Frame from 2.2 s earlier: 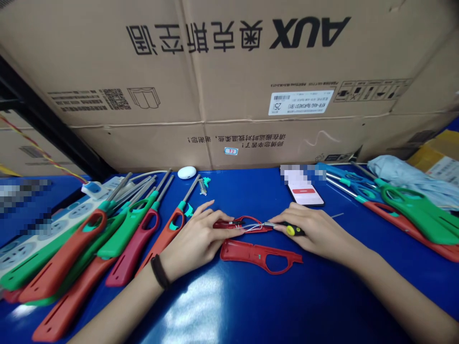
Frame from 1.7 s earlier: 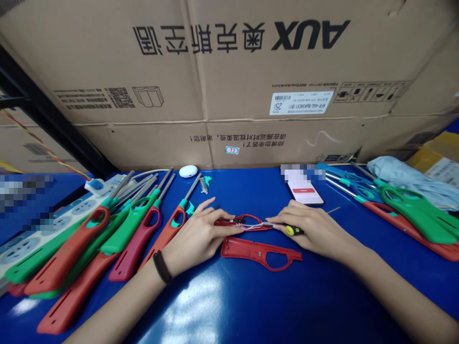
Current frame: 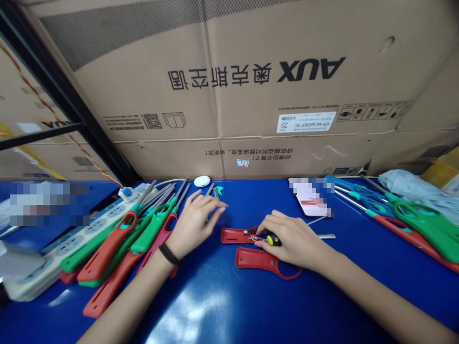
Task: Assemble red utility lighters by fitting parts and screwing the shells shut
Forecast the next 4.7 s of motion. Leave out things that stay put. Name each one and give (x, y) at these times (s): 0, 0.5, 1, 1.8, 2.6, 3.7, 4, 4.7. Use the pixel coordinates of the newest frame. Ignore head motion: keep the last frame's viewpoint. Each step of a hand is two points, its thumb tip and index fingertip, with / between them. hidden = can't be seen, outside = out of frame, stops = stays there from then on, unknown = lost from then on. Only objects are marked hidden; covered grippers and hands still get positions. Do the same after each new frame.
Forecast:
small clear gas tank with metal valve: (212, 192) (203, 190) (195, 187) (217, 198) (239, 231) stops
left hand: (224, 209)/(227, 210) (220, 196)/(210, 200) (197, 187)/(194, 190) (218, 203)/(213, 204) (240, 230)/(244, 231) (237, 228)/(241, 229) (238, 230)/(243, 230) (239, 231)/(244, 231)

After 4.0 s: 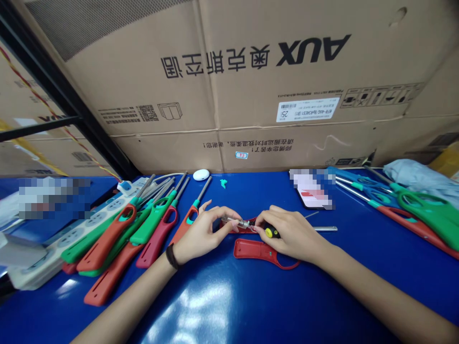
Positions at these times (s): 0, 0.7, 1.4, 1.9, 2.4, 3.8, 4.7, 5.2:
black and yellow screwdriver: (274, 231) (272, 233) (273, 234) (273, 233) (273, 233) (271, 232) (315, 188) (314, 188)
left hand: (237, 222)/(241, 222) (238, 222)/(242, 223) (239, 223)/(244, 224) (238, 221)/(243, 221) (239, 222)/(244, 222) (238, 228)/(241, 226) (233, 225)/(241, 226) (212, 219)/(207, 213)
right hand: (261, 228)/(259, 230) (259, 227)/(256, 230) (260, 227)/(256, 229) (260, 224)/(256, 228) (259, 225)/(255, 228) (256, 228)/(254, 227) (301, 185)/(311, 188) (298, 184)/(307, 188)

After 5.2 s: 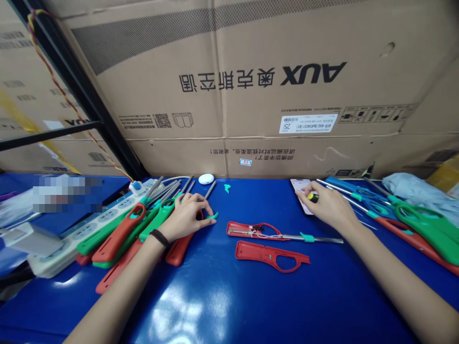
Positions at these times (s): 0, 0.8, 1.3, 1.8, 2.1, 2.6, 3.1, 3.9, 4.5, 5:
black and yellow screwdriver: (314, 197) (275, 241) (290, 234) (289, 232) (287, 236) (280, 242) (285, 235) (285, 239) (283, 236) (291, 231)
teal plastic trigger: (213, 217) (247, 230) (260, 228) (260, 231) (255, 233) (253, 229) (256, 230) (253, 230) (256, 231) (265, 228)
left hand: (215, 221)/(211, 216) (246, 235)/(250, 230) (247, 237)/(252, 233) (248, 237)/(251, 232) (251, 239)/(256, 230) (250, 233)/(256, 227) (248, 230)/(256, 225) (249, 229)/(250, 239) (251, 235)/(255, 228) (251, 239)/(256, 233)
right hand: (299, 192)/(307, 196) (261, 235)/(258, 236) (275, 231)/(271, 234) (273, 230)/(270, 233) (267, 234)/(263, 235) (266, 235)/(255, 232) (269, 228)/(261, 225) (269, 232)/(257, 227) (265, 235)/(261, 232) (279, 230)/(275, 233)

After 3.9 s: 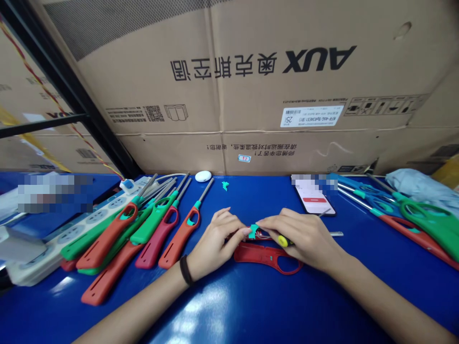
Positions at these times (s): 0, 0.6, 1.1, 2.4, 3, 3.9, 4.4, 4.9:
black and yellow screwdriver: (287, 241) (285, 237) (292, 231) (294, 233) (292, 235) (287, 240) (281, 245) (308, 242)
teal plastic trigger: (253, 231) (256, 232) (265, 228) (268, 233) (263, 233) stops
left hand: (249, 230)/(249, 240) (251, 236)/(255, 229) (251, 240)/(256, 234) (251, 240)/(257, 235) (251, 240)/(256, 236) (251, 241)/(255, 238) (249, 240)/(254, 236) (248, 239)/(263, 231)
right hand: (270, 233)/(257, 227) (265, 236)/(261, 233) (280, 230)/(276, 233) (288, 231)/(280, 239) (277, 234)/(271, 238) (283, 237)/(271, 238) (284, 238)/(273, 240) (274, 240)/(270, 248)

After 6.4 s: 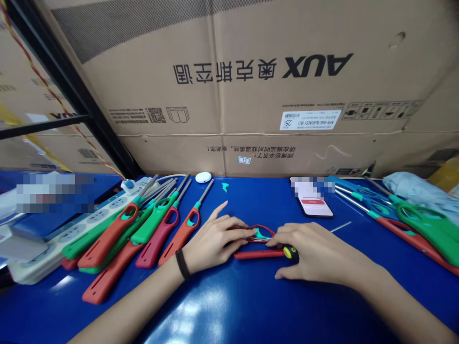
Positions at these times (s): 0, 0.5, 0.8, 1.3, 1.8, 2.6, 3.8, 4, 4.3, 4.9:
black and yellow screwdriver: (292, 252) (294, 238) (296, 231) (302, 219) (296, 231) (294, 234) (290, 235) (289, 235) (287, 236) (290, 233)
red lighter shell half: (268, 254) (267, 243) (263, 238) (250, 218) (256, 231) (257, 233) (254, 234) stops
left hand: (246, 241)/(259, 235) (257, 259)/(261, 233) (252, 248)/(258, 230) (246, 233)/(247, 215) (245, 240)/(252, 222) (242, 244)/(248, 231) (240, 247)/(244, 231) (240, 244)/(243, 232) (238, 244)/(241, 231) (239, 241)/(241, 227)
right hand: (280, 276)/(268, 249) (273, 239)/(264, 237) (271, 235)/(261, 224) (278, 216)/(275, 189) (277, 239)/(267, 224) (280, 237)/(273, 236) (274, 235)/(268, 236) (274, 235)/(268, 237) (274, 236)/(269, 239) (275, 234)/(267, 233)

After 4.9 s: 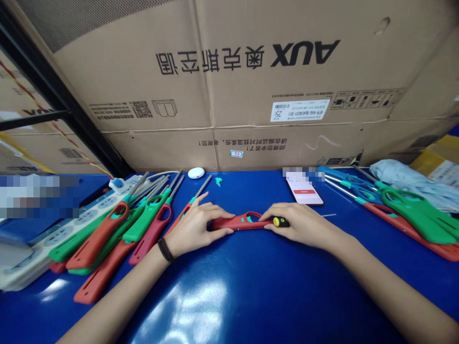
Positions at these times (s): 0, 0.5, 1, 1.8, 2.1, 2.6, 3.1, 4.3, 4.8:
black and yellow screwdriver: (282, 222) (282, 225) (278, 226) (270, 234) (272, 230) (275, 232) (286, 217) (285, 230) (289, 230)
red lighter body with metal tube: (247, 225) (248, 225) (247, 223) (247, 222) (246, 224) (249, 226) (249, 234) (262, 238) (267, 240)
red lighter shell half: (245, 222) (246, 224) (246, 222) (246, 220) (245, 222) (248, 224) (249, 236) (261, 240) (266, 242)
teal plastic trigger: (250, 219) (251, 222) (250, 220) (250, 218) (249, 219) (250, 226) (252, 234) (265, 239) (271, 240)
bunch of red and green utility lighters: (118, 231) (118, 231) (118, 231) (118, 231) (118, 231) (118, 231) (118, 231) hidden (107, 230)
left hand: (232, 233)/(235, 219) (233, 232)/(237, 220) (233, 233)/(238, 222) (234, 234)/(237, 221) (233, 231)/(236, 220) (239, 231)/(234, 225) (237, 229)/(229, 230) unknown
right hand: (267, 224)/(260, 224) (270, 228)/(263, 227) (269, 226)/(265, 225) (270, 228)/(261, 227) (263, 226)/(260, 223) (258, 231)/(260, 227) (266, 223)/(268, 221) (272, 247)/(273, 237) (279, 250)/(281, 239)

